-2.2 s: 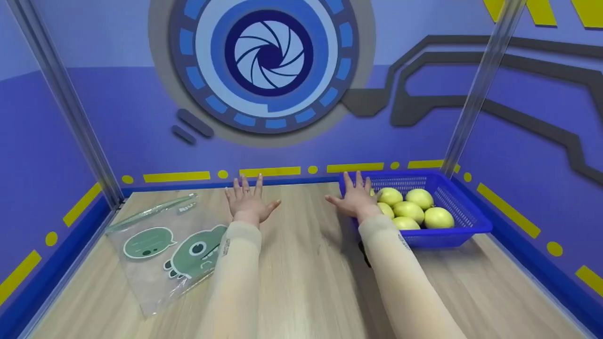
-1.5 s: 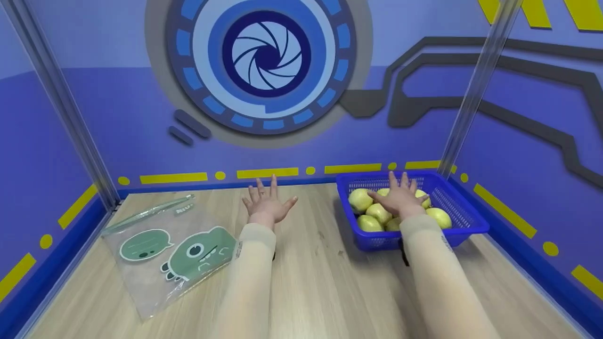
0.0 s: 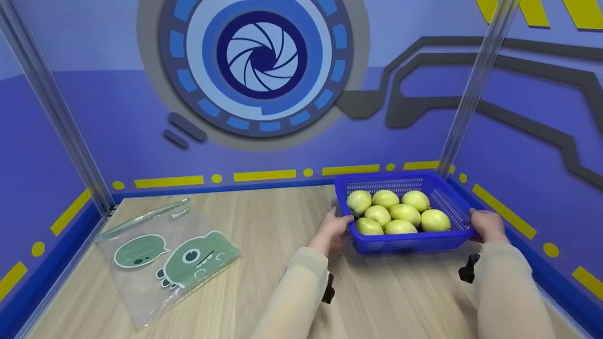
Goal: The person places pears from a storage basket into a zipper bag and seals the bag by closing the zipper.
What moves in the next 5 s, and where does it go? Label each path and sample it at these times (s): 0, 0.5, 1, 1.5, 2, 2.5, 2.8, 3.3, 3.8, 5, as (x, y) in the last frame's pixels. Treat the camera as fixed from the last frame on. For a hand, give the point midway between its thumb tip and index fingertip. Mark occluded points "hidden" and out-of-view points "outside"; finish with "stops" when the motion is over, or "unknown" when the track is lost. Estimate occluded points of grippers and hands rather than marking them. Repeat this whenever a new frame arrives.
blue plastic basket: (407, 213) (407, 213) (403, 214) (385, 215) (363, 217) (338, 222) (327, 224) stops
clear zipper bag with green dinosaur print: (166, 259) (166, 259) (166, 259) (166, 259) (166, 259) (166, 259) (166, 259) (166, 259) (167, 258) (185, 252)
left hand: (347, 215) (356, 218) (349, 218) (331, 220) (309, 226) (282, 231) (269, 233) (265, 235) (215, 240) (201, 272)

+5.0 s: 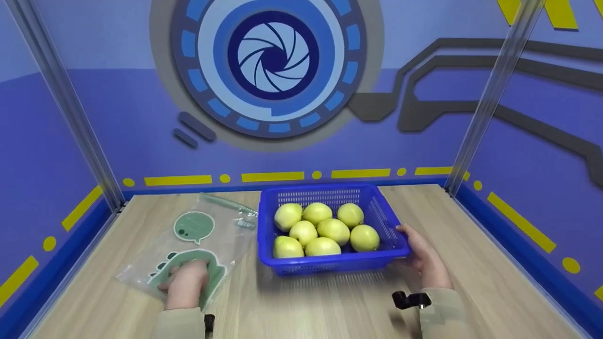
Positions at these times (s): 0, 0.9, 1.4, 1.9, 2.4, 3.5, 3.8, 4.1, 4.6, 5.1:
clear zipper bag with green dinosaur print: (191, 252) (174, 262) (175, 263) (166, 268) (166, 269) (165, 272) (164, 273) (167, 265) (177, 260) (185, 258)
left hand: (206, 273) (187, 273) (211, 268) (198, 276) (234, 259) unknown
right hand: (398, 233) (399, 233) (396, 234) (398, 233) (397, 233) (393, 234) (394, 233) (396, 233) (397, 229) (374, 204)

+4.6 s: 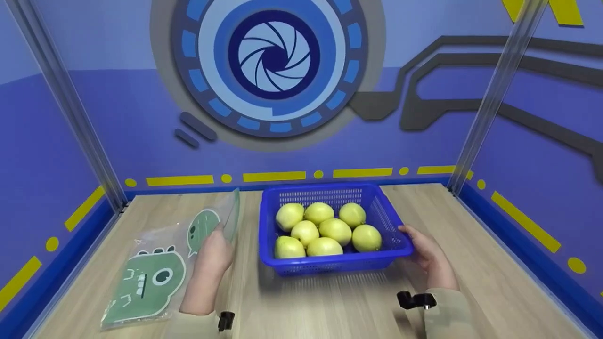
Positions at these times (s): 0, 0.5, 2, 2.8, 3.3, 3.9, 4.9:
clear zipper bag with green dinosaur print: (179, 261) (187, 259) (200, 260) stops
left hand: (226, 234) (231, 232) (221, 232) (223, 222) (233, 222) stops
right hand: (400, 229) (376, 204) (258, 233) (267, 233) (266, 231) (276, 226) (315, 232)

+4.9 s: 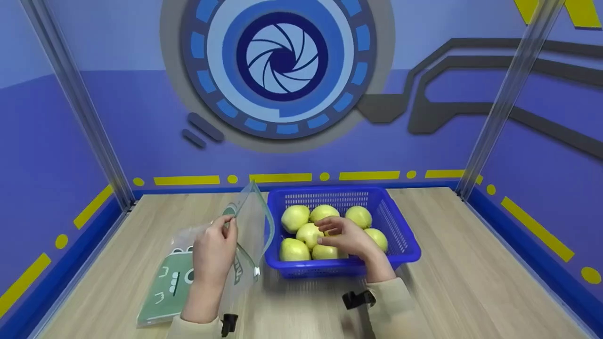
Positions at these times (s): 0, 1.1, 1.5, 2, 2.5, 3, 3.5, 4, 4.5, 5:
yellow pear: (326, 251) (324, 250) (324, 249) (325, 246) (325, 243) (322, 235) (313, 227) (287, 220) (273, 236) (265, 241)
left hand: (238, 223) (240, 223) (241, 223) (242, 225) (244, 225) (246, 226) (250, 227) (257, 229) (255, 228) (248, 226)
right hand: (320, 235) (327, 255) (327, 254) (328, 250) (326, 244) (323, 231) (314, 221) (292, 219) (273, 235) (264, 240)

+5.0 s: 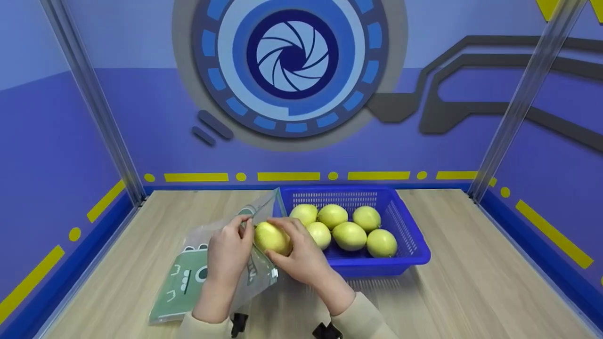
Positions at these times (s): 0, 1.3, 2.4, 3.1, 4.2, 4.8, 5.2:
right hand: (271, 238) (275, 242) (295, 229) (301, 234) (296, 251) (299, 247) (300, 241)

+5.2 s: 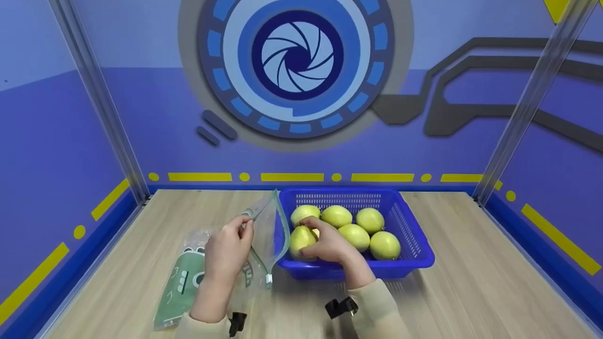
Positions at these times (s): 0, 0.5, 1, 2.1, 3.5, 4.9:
yellow pear: (303, 242) (307, 236) (307, 228) (271, 239) (250, 262) (250, 264)
right hand: (303, 242) (306, 232) (306, 225) (269, 240) (273, 236) (310, 220)

